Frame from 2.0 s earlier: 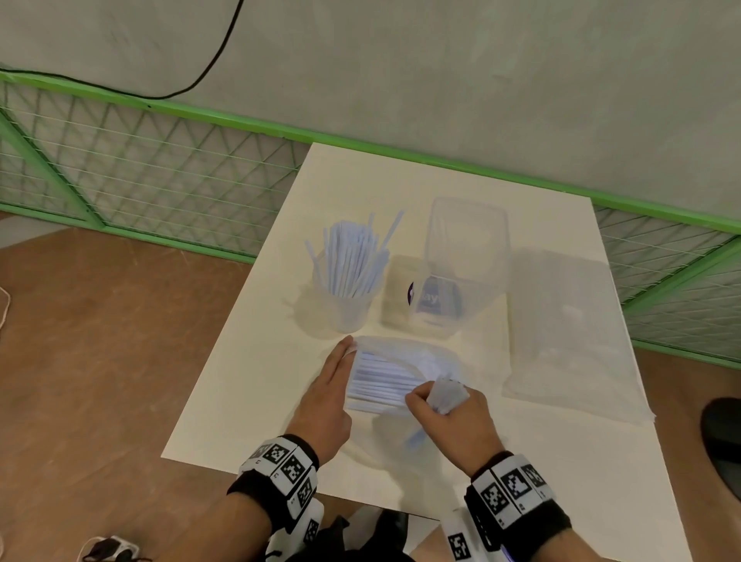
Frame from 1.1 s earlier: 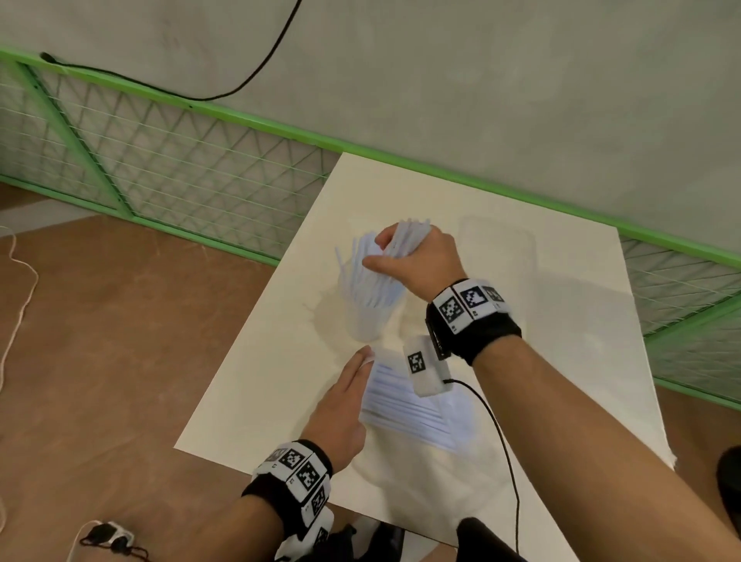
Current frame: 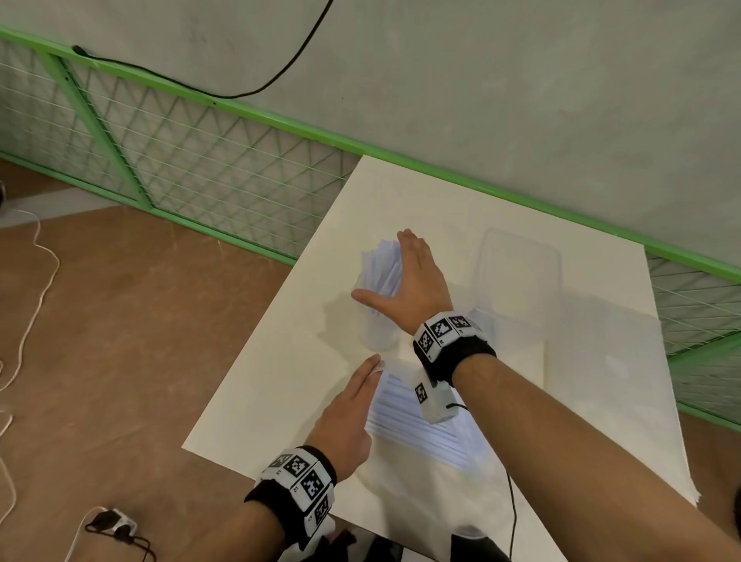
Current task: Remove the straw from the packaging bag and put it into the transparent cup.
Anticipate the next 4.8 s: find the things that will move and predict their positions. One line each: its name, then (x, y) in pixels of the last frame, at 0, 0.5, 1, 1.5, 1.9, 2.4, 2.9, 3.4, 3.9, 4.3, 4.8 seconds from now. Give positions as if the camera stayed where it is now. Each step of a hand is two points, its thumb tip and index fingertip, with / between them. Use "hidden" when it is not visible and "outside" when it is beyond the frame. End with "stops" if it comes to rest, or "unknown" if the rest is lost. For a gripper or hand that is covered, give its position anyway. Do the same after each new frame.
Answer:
left hand: (357, 426)/(382, 360) (357, 423)/(383, 357) (356, 416)/(380, 353) (355, 416)/(381, 351) (353, 415)/(380, 351) (351, 418)/(378, 352) (370, 438)/(402, 369) (379, 433)/(414, 366) (376, 436)/(410, 369) (380, 435)/(413, 366) (374, 432)/(409, 364)
right hand: (357, 290)/(406, 233) (360, 262)/(362, 240) (373, 265)/(368, 243) (372, 249)/(378, 250) (379, 248)/(375, 245) (418, 295)/(395, 288) (414, 478)/(404, 446) (437, 430)/(428, 416) (428, 436)/(426, 415) (424, 438)/(421, 421) (426, 417)/(440, 432)

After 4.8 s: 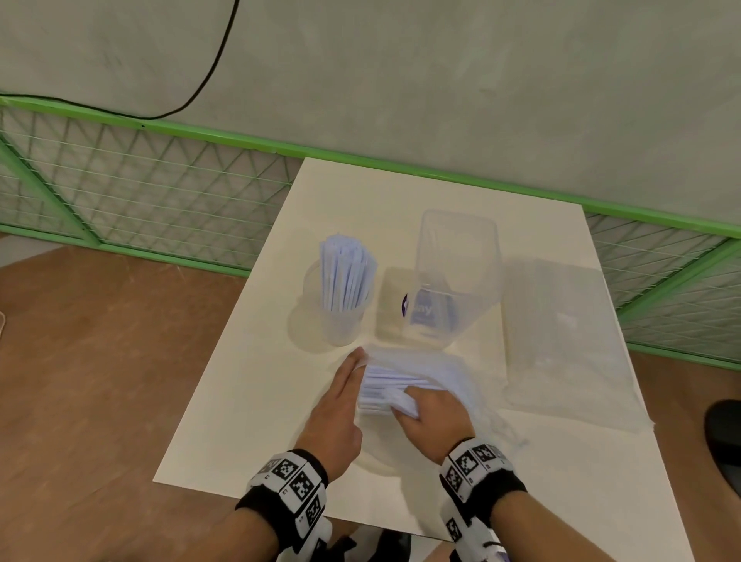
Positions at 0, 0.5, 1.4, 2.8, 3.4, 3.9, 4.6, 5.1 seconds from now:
bunch of wrapped straws: (408, 403) (442, 393) (428, 377) hidden hidden hidden hidden hidden
right hand: (392, 400)/(407, 412) (409, 386)/(424, 406) (415, 366)/(428, 378) (362, 271)/(341, 255) (406, 464)/(391, 434) (402, 458)/(392, 437) (395, 431)/(392, 418) (396, 428)/(383, 406)

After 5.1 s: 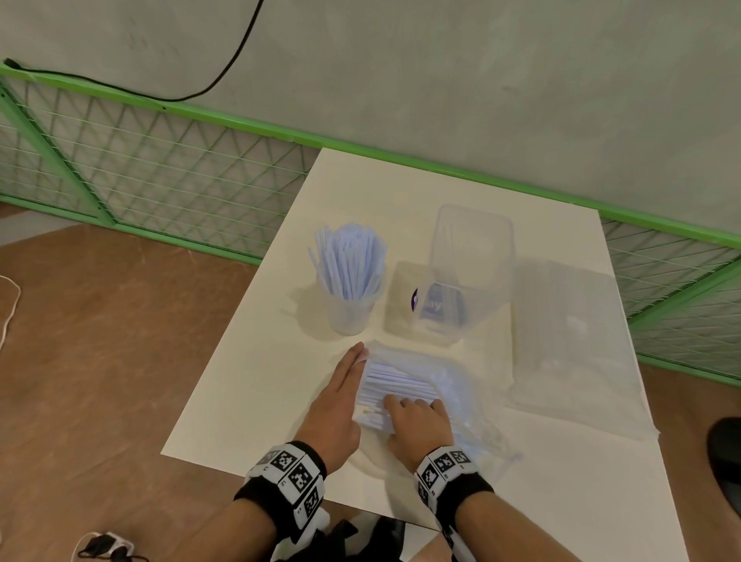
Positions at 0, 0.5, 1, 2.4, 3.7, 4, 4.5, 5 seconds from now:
bunch of wrapped straws: hidden hidden (420, 400) (366, 241) hidden hidden hidden hidden
left hand: (343, 422)/(366, 350) (342, 423)/(365, 350) (339, 420)/(364, 349) (337, 420)/(358, 347) stops
right hand: (399, 419)/(388, 397) (398, 420)/(391, 404) (397, 393)/(409, 417) (346, 249)/(358, 238) (347, 258)/(344, 230) (319, 263)/(320, 214) (338, 284)/(321, 254) (323, 259)/(317, 243)

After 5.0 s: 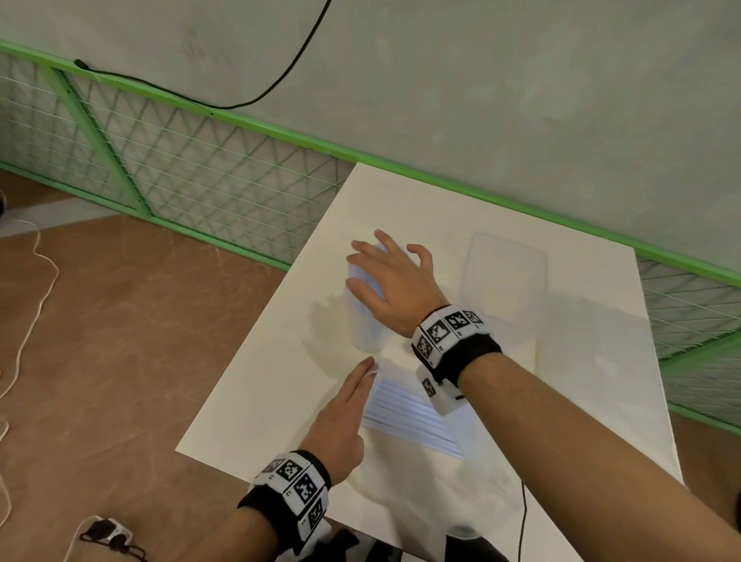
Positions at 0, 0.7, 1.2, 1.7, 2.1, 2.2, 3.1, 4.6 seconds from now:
bunch of wrapped straws: hidden hidden hidden hidden hidden hidden (441, 426) (401, 287)
right hand: (355, 277)/(349, 260) (408, 478)/(398, 446) (403, 474)/(398, 449) (404, 454)/(397, 435) (405, 432)/(395, 410) (407, 432)/(397, 413) (412, 416)/(423, 418) (381, 268)/(423, 205)

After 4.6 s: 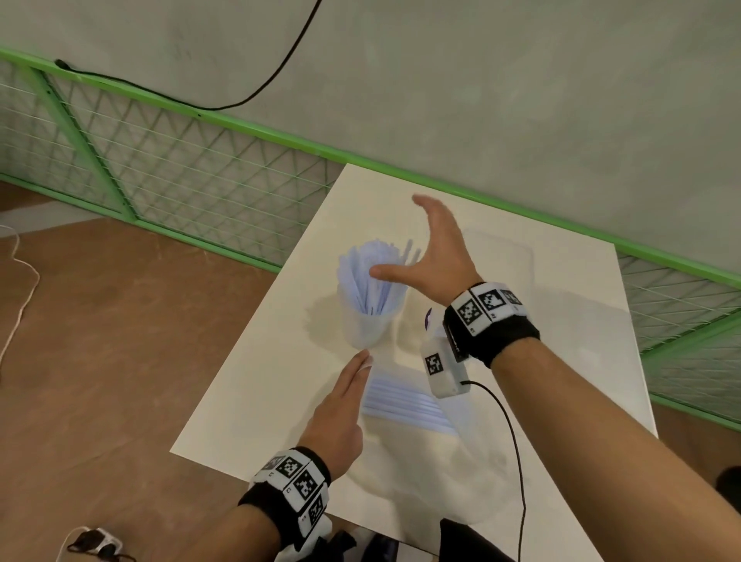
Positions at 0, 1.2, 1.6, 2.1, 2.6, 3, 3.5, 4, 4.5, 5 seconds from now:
left hand: (344, 428)/(371, 361) (339, 427)/(369, 361) (337, 425)/(363, 356) (336, 420)/(362, 353) (335, 425)/(361, 356) (335, 425)/(362, 357) (344, 425)/(365, 355) (383, 442)/(408, 367) (377, 443)/(405, 365) (373, 443)/(400, 366)
right hand: (374, 264)/(414, 202) (332, 283)/(338, 233) (336, 272)/(330, 244) (358, 252)/(351, 249) (340, 271)/(327, 251) (345, 262)/(346, 265) (373, 275)/(355, 270) (414, 483)/(403, 440) (418, 485)/(413, 464) (415, 440)/(410, 428)

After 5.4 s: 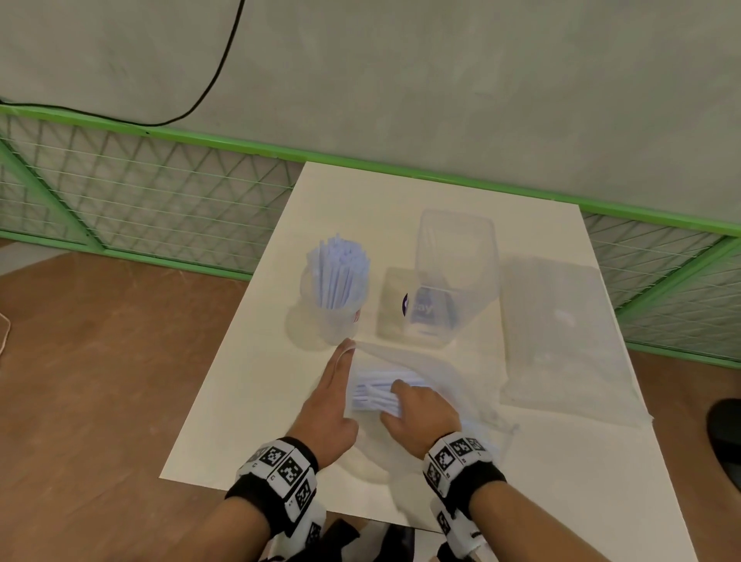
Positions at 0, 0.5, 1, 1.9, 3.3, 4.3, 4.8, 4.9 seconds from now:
bunch of wrapped straws: (388, 401) (418, 390) (414, 315) hidden hidden hidden hidden hidden
right hand: (383, 403)/(391, 394) (399, 391)/(415, 408) (405, 301)/(408, 308) (309, 273)/(322, 225) (385, 408)/(370, 383) (380, 418)/(376, 406) stops

